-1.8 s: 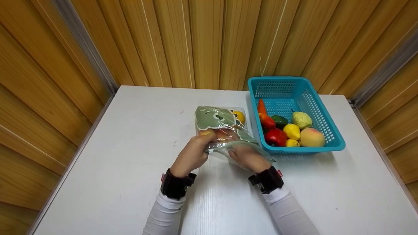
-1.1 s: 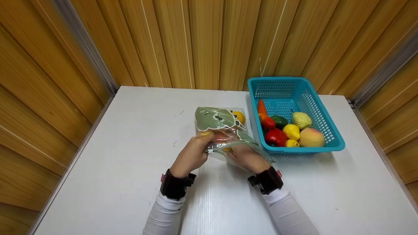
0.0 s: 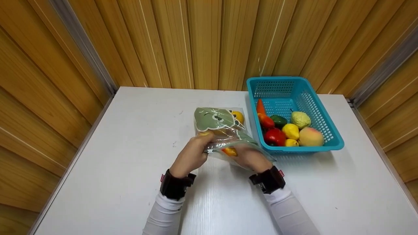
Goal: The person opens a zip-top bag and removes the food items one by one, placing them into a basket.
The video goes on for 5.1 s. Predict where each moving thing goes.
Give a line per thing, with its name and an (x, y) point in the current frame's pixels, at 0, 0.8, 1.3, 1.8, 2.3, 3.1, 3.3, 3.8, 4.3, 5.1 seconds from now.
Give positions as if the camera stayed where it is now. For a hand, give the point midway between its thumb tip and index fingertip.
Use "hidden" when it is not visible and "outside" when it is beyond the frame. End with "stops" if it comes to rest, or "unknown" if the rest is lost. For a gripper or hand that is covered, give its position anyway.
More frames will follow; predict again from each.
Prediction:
red-yellow mango: (230, 151) (232, 153) (236, 154) (239, 155) (242, 153) (254, 151) (257, 150) (270, 141) (280, 122) (285, 108)
right hand: (227, 146) (227, 151) (233, 155) (239, 158) (242, 158) (257, 154) (261, 152) (274, 144) (286, 125) (290, 110)

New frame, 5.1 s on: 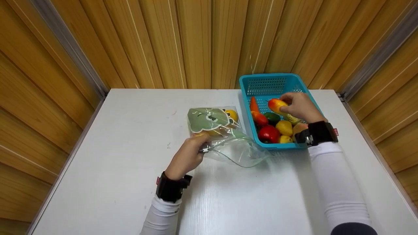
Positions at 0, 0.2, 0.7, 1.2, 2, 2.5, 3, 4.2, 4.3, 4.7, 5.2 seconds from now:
right hand: (283, 107) (283, 107) (286, 111) (286, 102) (252, 140) (239, 158) (235, 157) unknown

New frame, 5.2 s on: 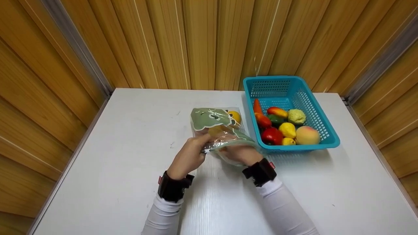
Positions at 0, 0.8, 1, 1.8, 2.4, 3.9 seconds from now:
small red-orange peach: hidden (229, 151) (229, 152) (232, 154) (236, 156) (257, 143)

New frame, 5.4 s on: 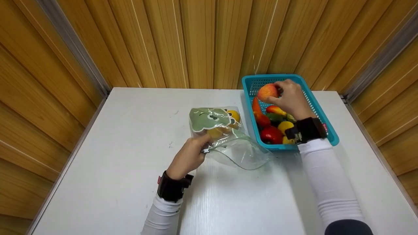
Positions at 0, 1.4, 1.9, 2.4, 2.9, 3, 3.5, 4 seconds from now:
right hand: (273, 95) (273, 99) (268, 104) (256, 132) (251, 147) (251, 149) (243, 160) (231, 158)

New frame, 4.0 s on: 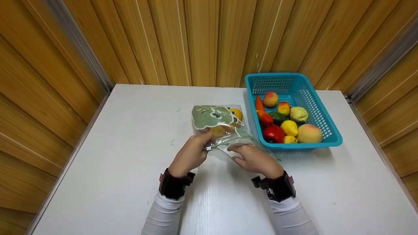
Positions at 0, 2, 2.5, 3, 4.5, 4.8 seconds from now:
yellow lemon: (217, 130) hidden (220, 136) (224, 142) (235, 151) (236, 151)

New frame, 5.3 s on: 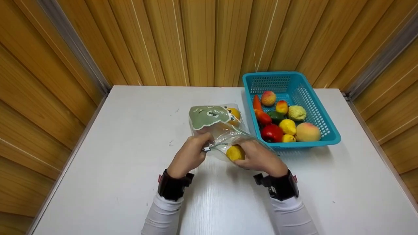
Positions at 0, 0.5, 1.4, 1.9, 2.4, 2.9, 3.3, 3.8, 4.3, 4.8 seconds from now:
yellow lemon: (236, 153) (237, 155) (246, 151) (257, 138) (272, 114) (272, 99) (269, 99) (269, 106) stops
right hand: (235, 155) (238, 156) (248, 151) (261, 139) (276, 115) (276, 99) (272, 100) (271, 105) (272, 103) (265, 123)

